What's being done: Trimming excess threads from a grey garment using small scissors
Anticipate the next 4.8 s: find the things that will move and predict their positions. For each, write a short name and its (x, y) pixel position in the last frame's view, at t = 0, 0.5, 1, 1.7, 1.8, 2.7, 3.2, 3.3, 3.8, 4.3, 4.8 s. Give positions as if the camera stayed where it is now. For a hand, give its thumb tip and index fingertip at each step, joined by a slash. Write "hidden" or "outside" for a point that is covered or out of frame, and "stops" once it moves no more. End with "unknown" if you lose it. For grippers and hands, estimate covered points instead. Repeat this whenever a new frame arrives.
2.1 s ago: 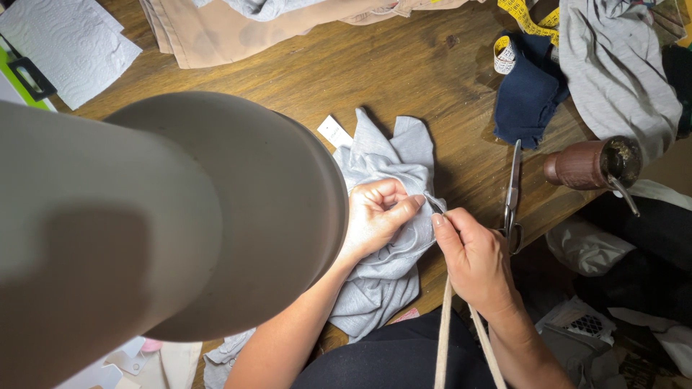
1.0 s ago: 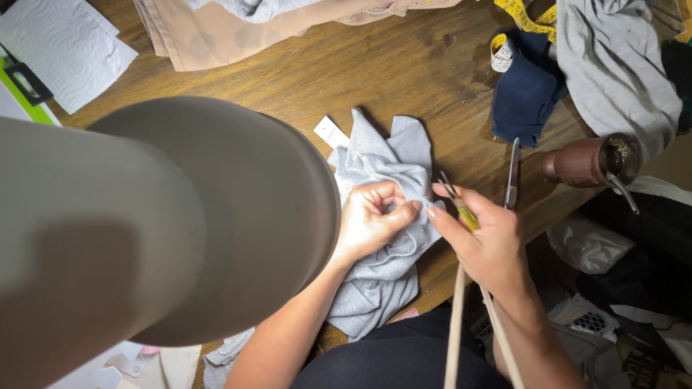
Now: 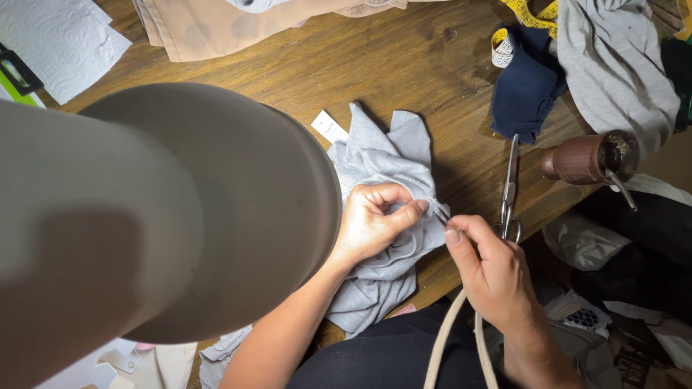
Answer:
small yellow thread snips: (452, 226) (450, 224) (455, 229) (454, 228) (454, 227) (452, 223) (463, 219) (461, 217) (475, 224) (460, 239) (459, 235)
left hand: (426, 202)/(415, 218) (426, 203)/(414, 220) (426, 206)/(416, 221) (427, 210)/(422, 220) (427, 210)/(421, 222) (425, 212)/(419, 217) (432, 213)/(425, 222) (426, 203)/(423, 217) (424, 208)/(405, 208) (426, 211)/(381, 209) (426, 212)/(377, 208)
right hand: (452, 237)/(449, 231) (450, 232)/(451, 226) (443, 228)/(453, 230) (444, 229)/(453, 237) (443, 228)/(454, 237) (448, 222)/(450, 241) (439, 214)/(447, 211) (443, 211)/(449, 216) (455, 221)/(458, 217) (445, 240)/(452, 230) (445, 235)/(453, 229)

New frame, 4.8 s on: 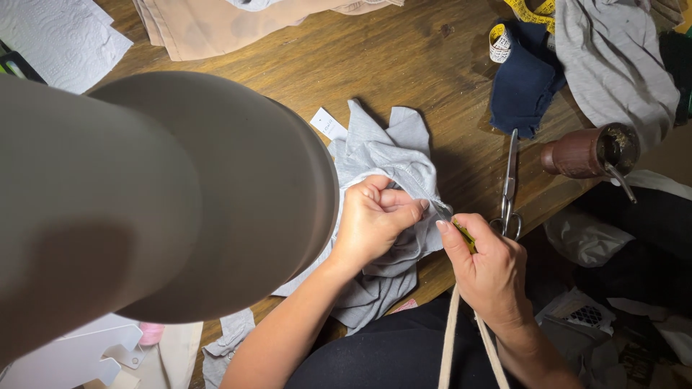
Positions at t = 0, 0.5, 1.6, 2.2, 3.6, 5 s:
small yellow thread snips: (458, 228) (459, 225) (455, 223) (458, 225) (476, 235) (458, 237)
left hand: (426, 205)/(377, 202) (427, 209)/(389, 201) (427, 206)/(421, 205) (426, 211)/(421, 207) (424, 208)/(421, 217) (431, 211)/(420, 225)
right hand: (445, 228)/(452, 222) (447, 223)/(453, 232) (452, 225)/(448, 241) (450, 225)/(449, 238) (450, 229)/(458, 231) (469, 242)/(455, 257)

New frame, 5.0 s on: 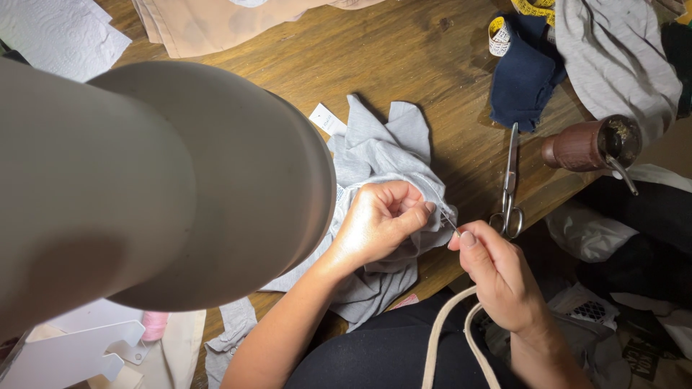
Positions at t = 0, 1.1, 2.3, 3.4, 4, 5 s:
right hand: (468, 236)/(455, 252) (460, 230)/(458, 244) (465, 224)/(452, 247) (462, 223)/(451, 241) (460, 226)/(459, 241) (459, 231)/(455, 240)

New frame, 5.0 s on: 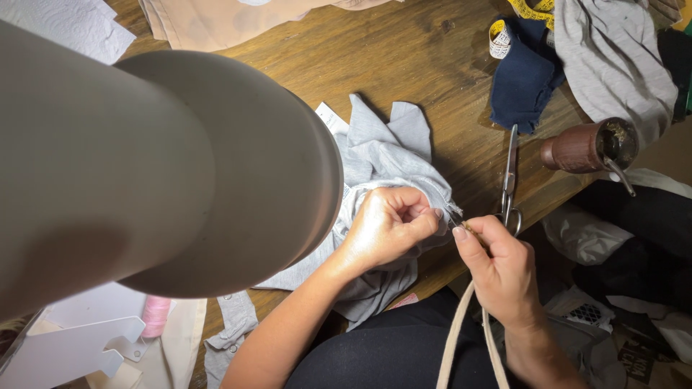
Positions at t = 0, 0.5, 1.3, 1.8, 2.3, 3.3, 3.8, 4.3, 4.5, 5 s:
left hand: (433, 215)/(427, 225) (433, 216)/(426, 226) (435, 215)/(426, 227) (440, 213)/(426, 227) (439, 214)/(424, 229) (437, 211)/(422, 225) (437, 212)/(422, 224) (438, 210)/(423, 225) (439, 211)/(418, 227) (440, 213)/(410, 226)
right hand: (461, 229)/(456, 239) (461, 230)/(458, 243) (467, 220)/(457, 244) (464, 227)/(454, 239) (464, 229)/(456, 243) (475, 229)/(458, 248) (474, 226)/(458, 242) (465, 225)/(454, 240) (461, 226)/(456, 236) (462, 230)/(459, 244)

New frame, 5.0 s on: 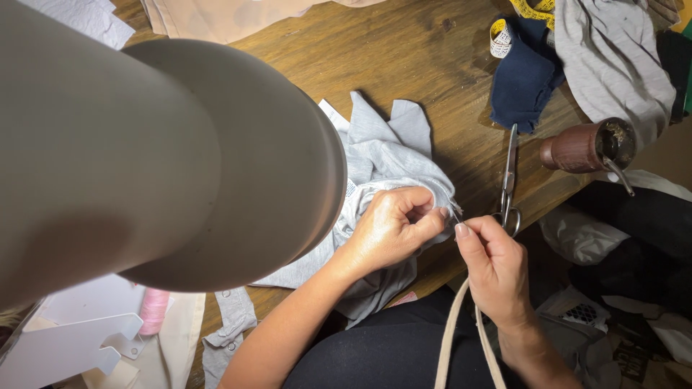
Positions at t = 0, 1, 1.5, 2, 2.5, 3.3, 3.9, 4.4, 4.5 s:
light grey garment: (382, 196) (382, 201) (379, 203) (379, 207) (381, 214) (376, 223) stops
small yellow thread snips: (461, 223) (486, 217) (484, 246) (427, 302) stops
left hand: (441, 211)/(410, 225) (442, 212)/(432, 229) (427, 198)/(438, 209) (440, 221)/(437, 196) (416, 205)/(429, 180) (399, 208)/(385, 205) (410, 199)/(421, 167) (402, 220)/(415, 193) (399, 222)/(413, 190)
right hand: (463, 229)/(459, 242) (464, 210)/(464, 209) (465, 239)/(454, 230) (432, 256)/(468, 217) (461, 240)/(466, 200) (437, 216)/(443, 196) (416, 226)/(419, 208) (431, 204)/(427, 201) (436, 205)/(433, 201)

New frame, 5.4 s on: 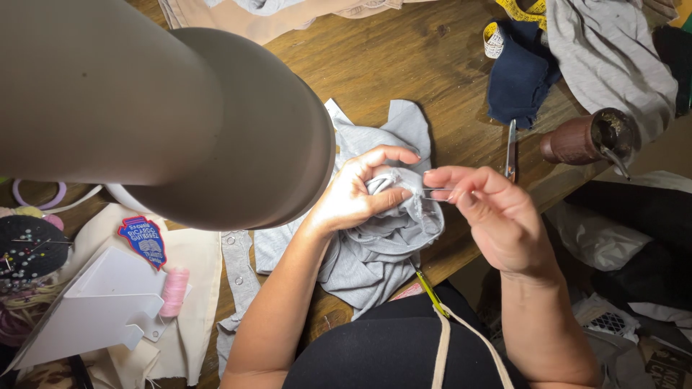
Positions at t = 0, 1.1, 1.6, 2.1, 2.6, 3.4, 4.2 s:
small yellow thread snips: (427, 286) (427, 286) (422, 288) (455, 237) (446, 240) (448, 244) (452, 245)
left hand: (407, 198)/(415, 163) (411, 201)/(414, 194) (412, 201)/(419, 194) (434, 209)/(432, 179) (429, 210)/(430, 164) (437, 224)/(443, 205) (433, 221)/(443, 202)
right hand: (460, 191)/(455, 198) (448, 229)/(448, 215) (422, 311)/(428, 291) (443, 254)/(439, 263) (433, 249)/(427, 247) (462, 234)/(429, 245) (463, 221)/(438, 257)

